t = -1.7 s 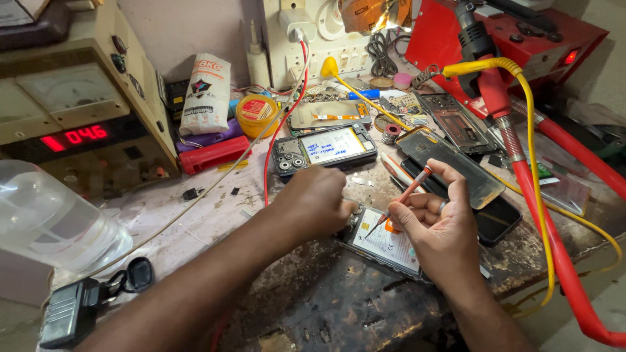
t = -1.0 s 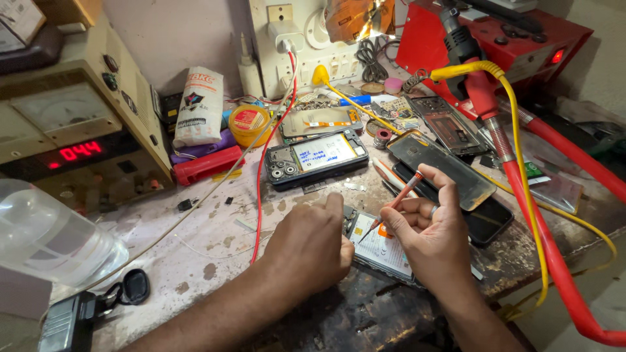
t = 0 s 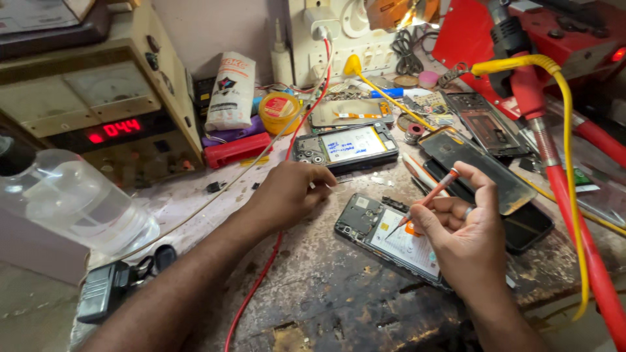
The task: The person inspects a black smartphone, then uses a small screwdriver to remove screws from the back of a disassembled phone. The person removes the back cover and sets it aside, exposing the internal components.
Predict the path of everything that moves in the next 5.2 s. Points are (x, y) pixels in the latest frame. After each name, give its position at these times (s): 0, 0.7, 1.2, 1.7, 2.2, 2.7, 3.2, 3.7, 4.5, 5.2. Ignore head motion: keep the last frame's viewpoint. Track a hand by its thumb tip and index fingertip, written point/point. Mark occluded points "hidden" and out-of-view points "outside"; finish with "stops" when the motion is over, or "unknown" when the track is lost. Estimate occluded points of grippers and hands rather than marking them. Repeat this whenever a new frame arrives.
small orange-handled screwdriver: (425, 201) (427, 203) (425, 203) (425, 202) (427, 201) (463, 189) (430, 199) hidden hidden (405, 201)
opened smartphone with orange-tabbed battery: (396, 240) (404, 244) (406, 244) (404, 243) (405, 242) (405, 242) (405, 242) (405, 244) (412, 246) (412, 248)
gray and black motherboard cover: (359, 217) (368, 216) (370, 225) (378, 200) (386, 177) (393, 193) (385, 191) (364, 185) stops
left hand: (326, 194)/(332, 184) (349, 225)/(355, 203) (347, 235)/(346, 211) (358, 217)/(366, 197) (374, 182)/(377, 170) (370, 199)/(388, 174) (362, 204)/(366, 186) (381, 269)/(358, 181) (385, 269)/(361, 174) (386, 273)/(364, 176)
right hand: (417, 208)/(452, 169) (420, 208)/(455, 170) (417, 209)/(453, 169) (418, 207)/(452, 169) (419, 207)/(454, 168) (469, 190)/(520, 169) (442, 207)/(448, 202) (398, 221)/(397, 212) (402, 225)/(398, 214) (427, 220)/(423, 212)

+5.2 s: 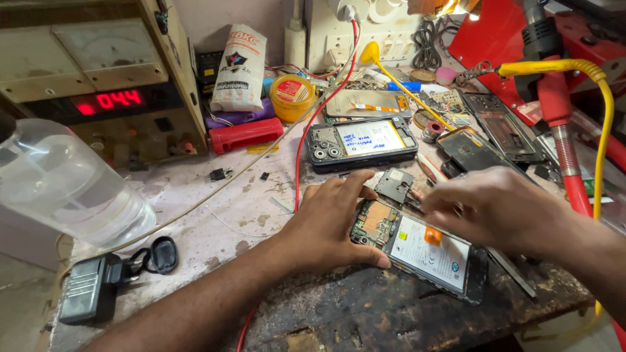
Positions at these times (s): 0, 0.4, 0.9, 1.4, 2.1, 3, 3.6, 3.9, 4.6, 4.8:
opened smartphone with orange-tabbed battery: (419, 248) (414, 248) (415, 245) (414, 238) (419, 241) (418, 244) (420, 246) (424, 237) (426, 228) (426, 235)
small black bottom speaker cover: (476, 274) (476, 274) (476, 274) hidden hidden hidden hidden hidden (477, 233) (499, 213)
left hand: (388, 271)/(371, 171) (383, 270)/(380, 181) (384, 267)/(387, 202) (383, 263)/(393, 190) (400, 283)/(403, 197) (401, 285)/(403, 200) (403, 284)/(405, 203) (404, 278)/(399, 197) (403, 267)/(392, 188) (402, 271)/(390, 194)
right hand: (430, 220)/(426, 211) (437, 248)/(441, 229) (443, 214)/(449, 206) (435, 218)/(433, 195) (442, 209)/(439, 210) (442, 213)/(441, 214) (447, 209)/(439, 215) (452, 197)/(433, 204) (472, 261)/(493, 237) (496, 237)/(508, 219)

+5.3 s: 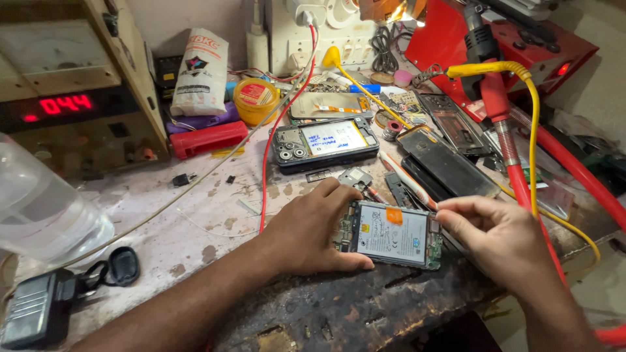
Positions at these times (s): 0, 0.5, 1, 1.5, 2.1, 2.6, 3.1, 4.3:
opened smartphone with orange-tabbed battery: (387, 234) (385, 233) (388, 248) (387, 224) (385, 201) (368, 214) (372, 195) (358, 234)
left hand: (368, 270)/(354, 198) (367, 269)/(354, 195) (366, 286)/(355, 211) (366, 263)/(351, 192) (356, 216)/(354, 190) (355, 246)/(391, 212) (373, 258)/(368, 156) (371, 250)/(370, 180)
right hand: (443, 217)/(442, 206) (437, 228)/(434, 212) (406, 196)/(400, 188) (448, 232)/(462, 205) (445, 202)/(443, 179) (400, 181)/(402, 159) (376, 209)/(381, 223) (378, 211)/(384, 242)

